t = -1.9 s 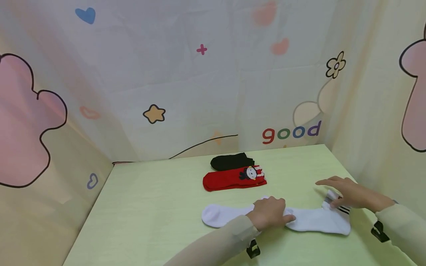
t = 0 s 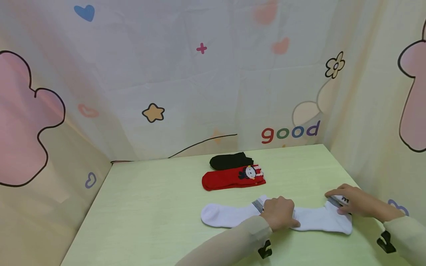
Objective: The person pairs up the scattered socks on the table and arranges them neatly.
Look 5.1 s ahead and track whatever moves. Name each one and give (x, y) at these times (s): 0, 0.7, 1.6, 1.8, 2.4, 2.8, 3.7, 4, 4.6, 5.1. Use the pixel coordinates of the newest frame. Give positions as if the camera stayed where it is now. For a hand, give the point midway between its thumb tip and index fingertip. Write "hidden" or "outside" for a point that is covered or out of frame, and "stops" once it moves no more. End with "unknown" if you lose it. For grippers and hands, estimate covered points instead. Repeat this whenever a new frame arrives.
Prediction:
white sock with black stripes: (322, 219) (324, 219) (325, 219) (325, 218) (326, 219) (327, 219) (327, 217) (326, 215) (320, 209) (313, 199)
left hand: (291, 215) (294, 215) (296, 207) (297, 206) (296, 205) (294, 208) (293, 206) (291, 204) (285, 200) (280, 190)
right hand: (326, 200) (330, 200) (332, 200) (333, 199) (337, 194) (341, 195) (344, 194) (344, 192) (339, 189) (335, 182)

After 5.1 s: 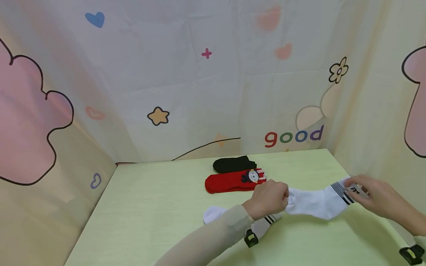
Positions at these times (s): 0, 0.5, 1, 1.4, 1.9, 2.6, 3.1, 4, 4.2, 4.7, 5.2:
white sock with black stripes: (317, 203) (309, 199) (300, 193) (292, 190) (279, 189) (266, 189) (257, 190) (247, 197) (244, 201) (244, 207) (244, 213)
left hand: (283, 193) (276, 190) (268, 186) (260, 185) (248, 185) (233, 181) (226, 182) (215, 186) (213, 188) (212, 195) (213, 201)
right hand: (339, 186) (335, 182) (326, 176) (317, 172) (303, 170) (288, 172) (280, 174) (269, 182) (268, 184) (268, 190) (268, 195)

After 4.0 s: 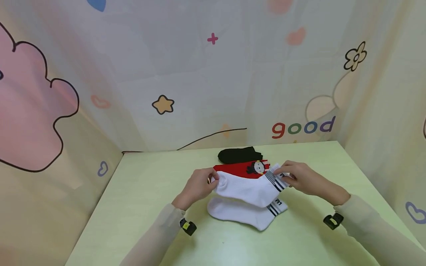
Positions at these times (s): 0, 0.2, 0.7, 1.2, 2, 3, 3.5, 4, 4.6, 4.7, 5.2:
white sock with black stripes: (252, 190) (249, 193) (248, 200) (249, 205) (249, 209) stops
left hand: (220, 177) (218, 180) (217, 187) (217, 193) (218, 197) (219, 198) (218, 198) (218, 198) (221, 194) (222, 195) (229, 204)
right hand: (275, 175) (274, 178) (273, 184) (273, 189) (273, 191) (271, 195) (270, 196) (271, 197) (272, 195) (271, 195) (264, 205)

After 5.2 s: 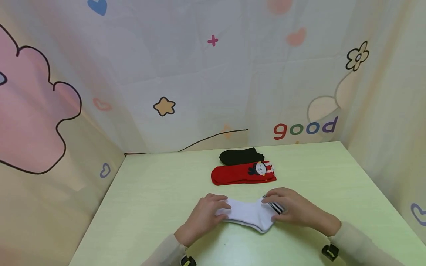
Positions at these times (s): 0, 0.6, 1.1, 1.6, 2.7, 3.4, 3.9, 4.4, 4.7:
white sock with black stripes: (250, 212) (250, 212) (250, 212) (250, 211) (249, 199) (249, 195) stops
white sock with black stripes: (250, 225) (250, 225) (250, 225) (250, 225) (249, 211) (249, 207) stops
left hand: (230, 206) (230, 211) (230, 211) (229, 211) (231, 198) (231, 194) stops
right hand: (265, 207) (265, 214) (265, 214) (265, 213) (264, 202) (264, 199) stops

